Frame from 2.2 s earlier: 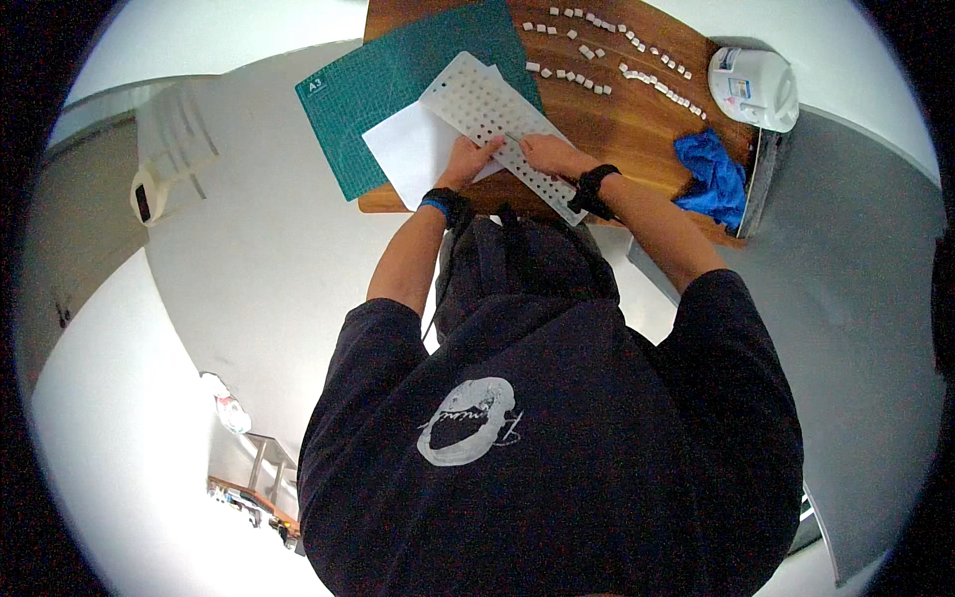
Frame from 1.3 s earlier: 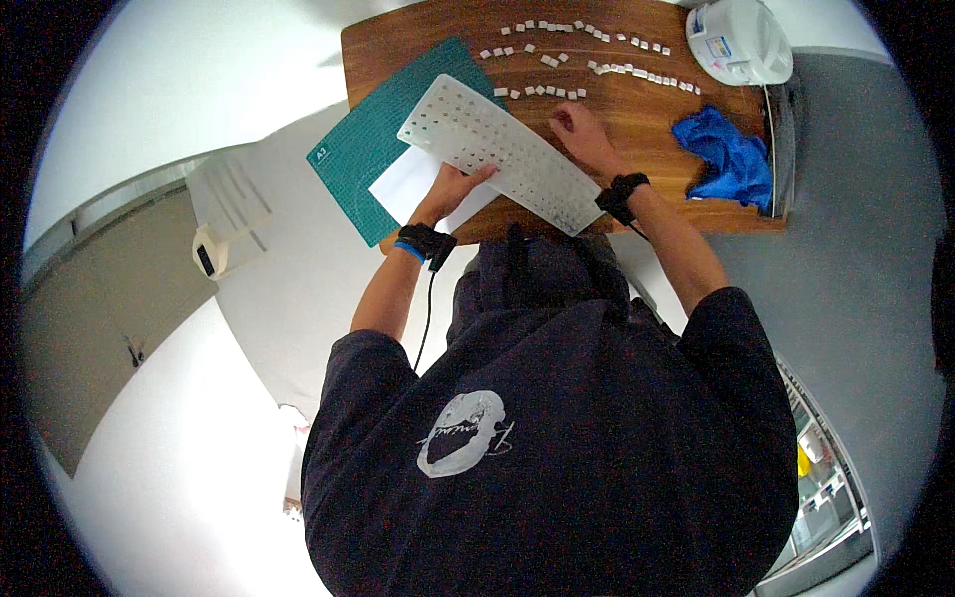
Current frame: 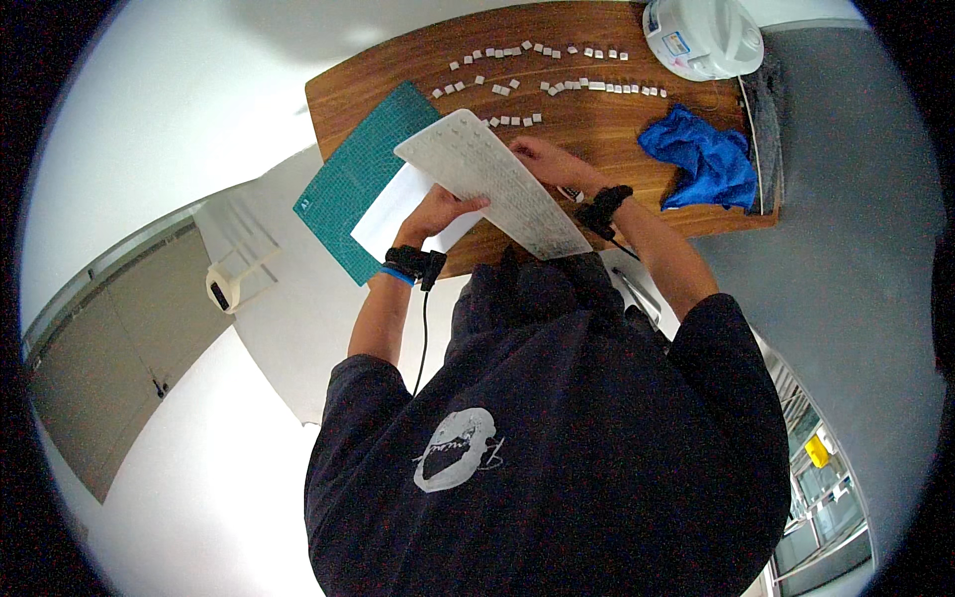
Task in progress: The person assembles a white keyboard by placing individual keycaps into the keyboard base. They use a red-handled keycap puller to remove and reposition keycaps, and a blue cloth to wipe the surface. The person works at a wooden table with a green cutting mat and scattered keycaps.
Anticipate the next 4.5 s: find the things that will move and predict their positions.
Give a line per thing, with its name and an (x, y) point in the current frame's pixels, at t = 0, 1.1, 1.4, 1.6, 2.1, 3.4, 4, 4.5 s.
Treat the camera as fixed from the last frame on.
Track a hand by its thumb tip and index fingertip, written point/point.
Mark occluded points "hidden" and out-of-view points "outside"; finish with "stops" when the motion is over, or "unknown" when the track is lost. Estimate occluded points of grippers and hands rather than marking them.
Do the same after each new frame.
white keyboard: (494, 184) (471, 174) (465, 172) (455, 175) (408, 217) (415, 192) (428, 186) (422, 183)
left hand: (488, 205)/(482, 172) (468, 196)/(466, 175) (463, 192)/(458, 165) (448, 184)/(437, 160) (419, 244)/(418, 219) (418, 211)/(420, 192) (420, 200)/(420, 184) (421, 203)/(414, 185)
right hand: (506, 165)/(501, 158) (554, 125)/(560, 117) (501, 187)/(486, 179) (486, 205)/(472, 192) (440, 232)/(445, 209) (445, 194)/(454, 177) (563, 122)/(569, 114) (561, 116)/(566, 102)

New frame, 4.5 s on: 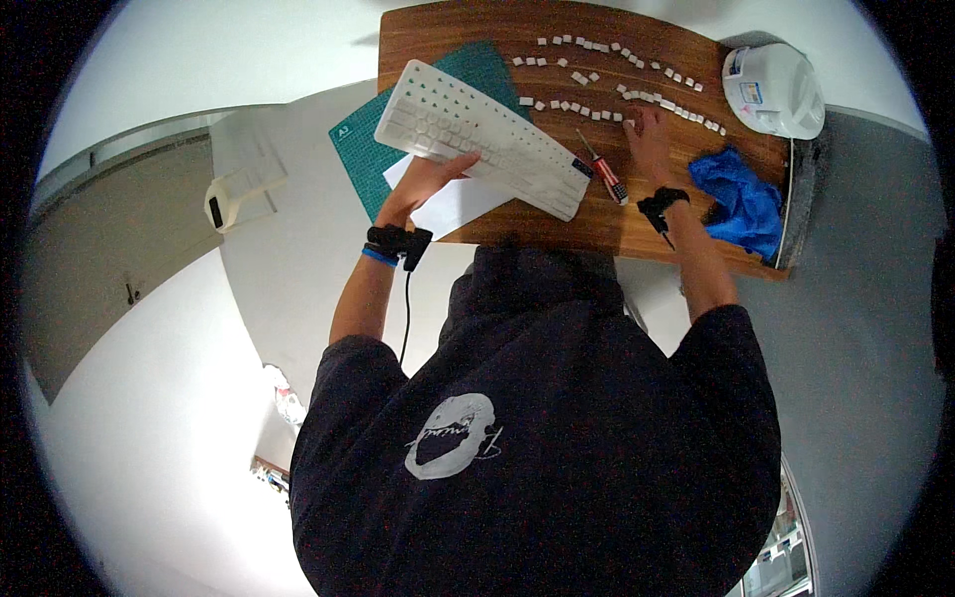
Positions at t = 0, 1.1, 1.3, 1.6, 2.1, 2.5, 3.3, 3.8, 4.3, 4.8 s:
white keyboard: (482, 139) (486, 148) (489, 152) (487, 154) (495, 156) stops
left hand: (477, 158)/(471, 139) (485, 164)/(486, 144) (486, 165)/(490, 150) (487, 163)/(489, 144) (502, 176)/(505, 161) (511, 179)/(507, 165) (511, 174)/(511, 167) (519, 178)/(513, 160) (510, 174)/(508, 164) (510, 172)/(512, 161)
right hand: (625, 122)/(633, 110) (515, 171)/(528, 153) (516, 172)/(529, 156) (518, 170)/(523, 155) (525, 181)/(534, 169) (528, 188)/(529, 170) (538, 192)/(533, 177) (549, 188)/(538, 175) (533, 188)/(532, 175) (528, 190)/(534, 179)

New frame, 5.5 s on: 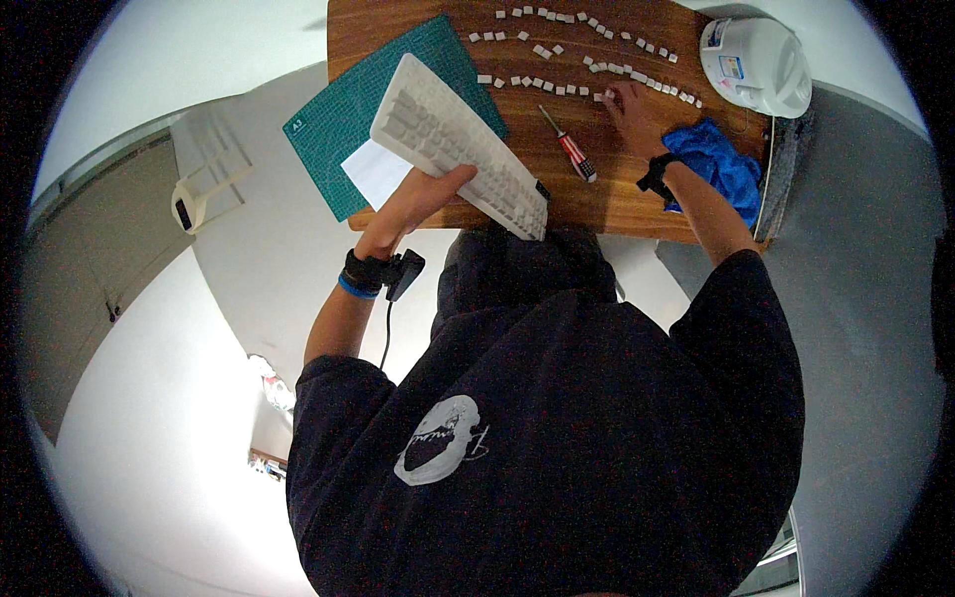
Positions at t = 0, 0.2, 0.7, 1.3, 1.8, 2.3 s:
white keyboard: (461, 149) (461, 148) (467, 147) (463, 140) (465, 121) (482, 140)
red-handled screwdriver-like tool: (571, 148) (571, 148) (571, 148) (575, 143) (577, 140) (528, 164)
left hand: (472, 169)/(469, 149) (473, 170)/(467, 148) (476, 169)/(475, 149) (473, 167)/(464, 139) (454, 143)/(451, 119) (435, 104)/(461, 93)
right hand: (604, 103)/(611, 90) (616, 101)/(619, 89) (562, 118)/(568, 97) (527, 154)/(527, 136) (576, 158)/(588, 141) (511, 192)/(503, 178)

